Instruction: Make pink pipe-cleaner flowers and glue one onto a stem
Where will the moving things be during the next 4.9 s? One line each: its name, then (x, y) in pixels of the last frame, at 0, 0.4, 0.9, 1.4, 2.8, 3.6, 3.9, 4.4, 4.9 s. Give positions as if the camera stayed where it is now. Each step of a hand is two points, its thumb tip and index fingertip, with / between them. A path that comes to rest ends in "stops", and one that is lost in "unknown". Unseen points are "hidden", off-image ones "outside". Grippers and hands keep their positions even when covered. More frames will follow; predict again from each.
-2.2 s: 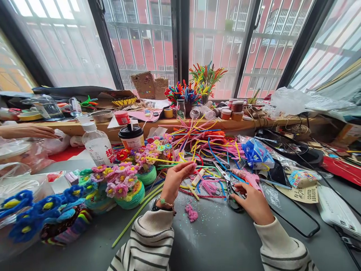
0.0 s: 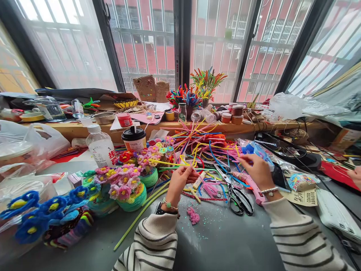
pink pipe-cleaner bundle: (212, 190) (212, 190) (210, 188) (216, 177) (208, 179) (199, 171) (201, 173) (206, 179) (210, 178)
left hand: (195, 165)/(195, 171) (191, 166)/(189, 168) (193, 173)/(197, 171) (203, 179)/(212, 168) (210, 179)/(212, 180) (199, 170)/(198, 176) (202, 172)/(201, 177) (205, 174)/(206, 177) (203, 173)/(200, 175)
right hand: (240, 159)/(239, 159) (208, 186)/(209, 185) (211, 186)/(212, 186) (218, 176)/(217, 176) (212, 178)/(213, 182) (206, 180)/(205, 183) (205, 183)/(201, 180) (205, 182)/(202, 182) (208, 178)/(206, 179)

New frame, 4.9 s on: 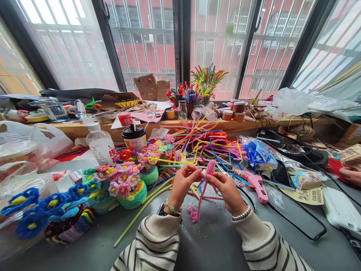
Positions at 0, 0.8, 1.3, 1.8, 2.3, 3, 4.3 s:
right hand: (207, 176)/(206, 177) (211, 174)/(210, 174) (212, 173)/(210, 174) (209, 175)/(210, 178) (203, 180)/(204, 185) (206, 177)/(208, 184) (204, 178)/(206, 186)

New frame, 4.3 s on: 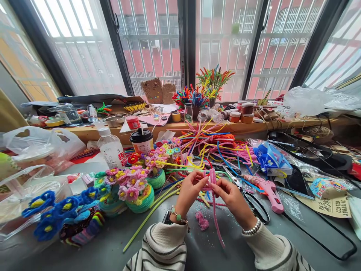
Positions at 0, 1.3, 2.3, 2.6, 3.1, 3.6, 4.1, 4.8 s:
right hand: (212, 184)/(215, 192) (212, 185)/(214, 192) (211, 186)/(213, 193) (212, 185)/(212, 192) (212, 186)/(213, 192) (213, 185)/(215, 192) (218, 180)/(220, 187) (216, 181)/(218, 188)

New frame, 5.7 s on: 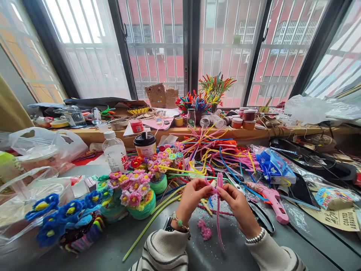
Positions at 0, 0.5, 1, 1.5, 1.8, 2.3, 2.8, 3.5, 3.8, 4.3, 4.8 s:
left hand: (214, 186)/(211, 186) (214, 185)/(210, 186) (215, 186)/(212, 187) (216, 187)/(213, 187) (215, 187)/(212, 188) (216, 187)/(212, 187) (215, 187)/(212, 187) (215, 186)/(209, 188) (214, 186)/(210, 188) (213, 186)/(208, 187) (220, 198)/(214, 195)

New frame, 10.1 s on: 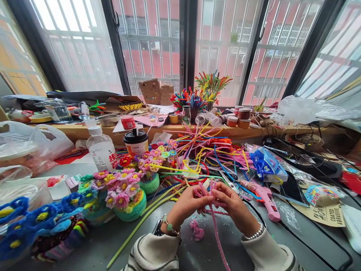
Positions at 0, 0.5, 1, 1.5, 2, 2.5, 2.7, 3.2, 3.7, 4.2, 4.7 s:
pink pipe-cleaner bundle: (209, 197) (210, 196) (206, 190) (209, 193) (209, 191) (210, 190) (212, 190) (217, 188) (225, 187) (219, 191) (212, 203)
left hand: (216, 198)/(211, 202) (216, 195)/(212, 198) (209, 185)/(206, 190) (211, 191)/(207, 193) (210, 187)/(206, 187) (205, 184)/(201, 183) (207, 186)/(202, 184) (207, 187)/(202, 181) (214, 193)/(210, 188) (206, 183)/(207, 184) (209, 187)/(209, 184)
right hand: (214, 190)/(214, 194) (216, 192)/(217, 191) (213, 194)/(214, 200) (210, 197)/(210, 203) (211, 194)/(210, 199) (214, 192)/(213, 195) (215, 191)/(212, 194) (218, 189)/(216, 191) (224, 184)/(223, 184) (217, 189)/(214, 189) (210, 203)/(210, 208)

